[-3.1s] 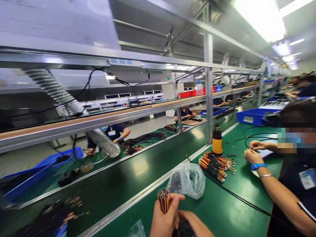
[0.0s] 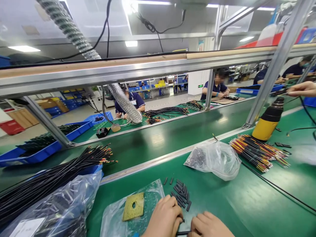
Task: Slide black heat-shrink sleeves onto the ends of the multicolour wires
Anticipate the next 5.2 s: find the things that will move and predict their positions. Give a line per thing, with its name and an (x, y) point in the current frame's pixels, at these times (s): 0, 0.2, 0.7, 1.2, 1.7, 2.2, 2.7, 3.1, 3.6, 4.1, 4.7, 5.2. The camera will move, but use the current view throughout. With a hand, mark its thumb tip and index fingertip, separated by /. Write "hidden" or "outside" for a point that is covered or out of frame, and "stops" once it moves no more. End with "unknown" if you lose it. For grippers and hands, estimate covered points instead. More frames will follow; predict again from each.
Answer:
bundle of short multicolour wires: (183, 233) (181, 232) (176, 228) stops
short black cable with multicolour ends: hidden hidden hidden hidden (188, 212) (185, 211) (182, 215) (182, 217) (180, 219) (180, 226) (178, 224) (216, 190)
black heat-shrink sleeve: hidden (174, 206) (170, 207) (170, 209) (170, 208) (172, 212) (178, 217) (181, 218) hidden hidden hidden hidden
left hand: (178, 219)/(183, 219) (171, 208)/(175, 209) (171, 208)/(171, 206) (171, 209)/(172, 209) (170, 208)/(171, 208) (173, 212)/(174, 211) (177, 217)/(179, 216) (177, 223)/(180, 219) (182, 223)/(182, 216) (190, 231)/(188, 220) (189, 231)/(186, 216) (169, 205)/(176, 204)

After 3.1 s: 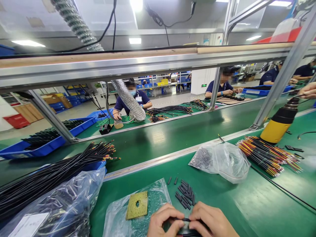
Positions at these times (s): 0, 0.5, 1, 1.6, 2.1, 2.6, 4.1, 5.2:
short black cable with multicolour ends: (190, 220) (188, 221) (187, 230) (185, 228) (225, 194) stops
short black cable with multicolour ends: hidden hidden hidden hidden hidden hidden (207, 198) (200, 207)
black heat-shrink sleeve: hidden hidden hidden hidden hidden hidden (184, 187) (183, 202)
left hand: (182, 224)/(185, 220) (187, 225)/(188, 218) (197, 234)/(195, 223) (196, 234)/(192, 218) (174, 206)/(181, 205) (187, 202)/(193, 205) (183, 191)/(186, 190) (180, 201)/(182, 205)
right hand: (192, 222)/(190, 224) (192, 219)/(191, 225) (195, 225)/(193, 231) (195, 221)/(192, 229) (205, 193)/(205, 196) (181, 210)/(185, 213) (207, 205)/(201, 201) (204, 208)/(195, 204)

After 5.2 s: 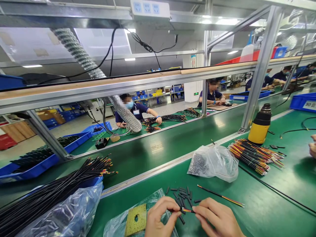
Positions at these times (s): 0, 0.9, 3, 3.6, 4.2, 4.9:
short black cable with multicolour ends: (197, 213) (193, 217) (195, 220) (220, 196) stops
black heat-shrink sleeve: (181, 209) (187, 218) hidden hidden hidden hidden
left hand: (178, 209)/(180, 212) (182, 218)/(186, 216) (191, 224)/(190, 210) (177, 219)/(183, 222) unknown
right hand: (201, 213)/(192, 210) (195, 218)/(190, 218) (195, 212)/(193, 223) (194, 236)/(196, 235) unknown

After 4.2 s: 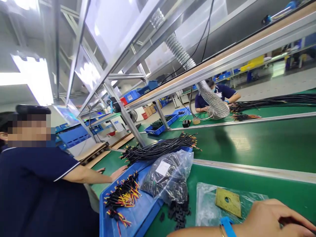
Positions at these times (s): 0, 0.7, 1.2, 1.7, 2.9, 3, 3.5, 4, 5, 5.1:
black heat-shrink sleeve: hidden outside (315, 233) outside outside outside outside hidden hidden hidden

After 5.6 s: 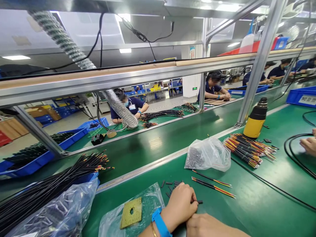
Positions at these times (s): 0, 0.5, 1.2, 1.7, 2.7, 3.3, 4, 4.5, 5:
short black cable with multicolour ends: hidden (199, 206) (197, 207) (192, 210) (192, 224) (191, 223) (213, 178) (214, 184) (214, 184)
short black cable with multicolour ends: hidden (200, 201) (199, 204) (199, 211) (191, 218) (191, 219) (197, 201) (201, 189) (191, 203)
black heat-shrink sleeve: (199, 202) (172, 202) (174, 206) (180, 211) hidden hidden hidden hidden hidden
black heat-shrink sleeve: hidden hidden hidden hidden hidden hidden hidden (176, 197) (172, 203)
left hand: (194, 203)/(197, 205) (170, 202)/(171, 201) (172, 206)/(175, 205) (175, 212)/(180, 210) (190, 227)/(190, 219) (191, 227)/(189, 218) (188, 194)/(192, 194) (178, 197)/(177, 195) (170, 204)/(173, 202)
right hand: (180, 235)/outside (189, 204)/(192, 208) (189, 207)/(192, 212) (187, 211)/(187, 215) (187, 222)/(189, 228) (187, 223)/(188, 227) (205, 173)/(207, 178) (197, 186)/(189, 182) (193, 201)/(186, 198)

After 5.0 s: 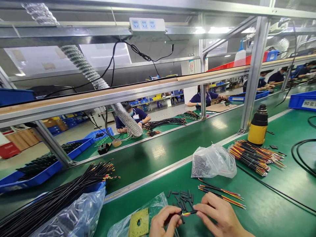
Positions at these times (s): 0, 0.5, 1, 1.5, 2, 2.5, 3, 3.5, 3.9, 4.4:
short black cable with multicolour ends: (198, 211) (195, 216) (194, 232) (196, 235) outside (220, 190) stops
short black cable with multicolour ends: hidden hidden hidden hidden hidden hidden hidden (199, 214) (195, 217) (193, 225)
black heat-shrink sleeve: hidden hidden hidden hidden hidden hidden hidden (176, 214) (178, 218) (188, 225)
left hand: (177, 213)/(181, 212) (178, 215)/(182, 216) (189, 230)/(195, 230) outside/(197, 232) outside/(199, 236) (178, 214)/(183, 211) (187, 202)/(193, 206) (177, 215)/(176, 213) (180, 217)/(181, 218) (182, 227)/(187, 226)
right hand: (201, 210)/(193, 208) (198, 214)/(192, 210) (195, 226)/(196, 233) (197, 233)/outside (198, 234)/outside (210, 181)/(212, 189) outside (199, 214)/(194, 216) (198, 216)/(192, 217) (196, 225)/(190, 227)

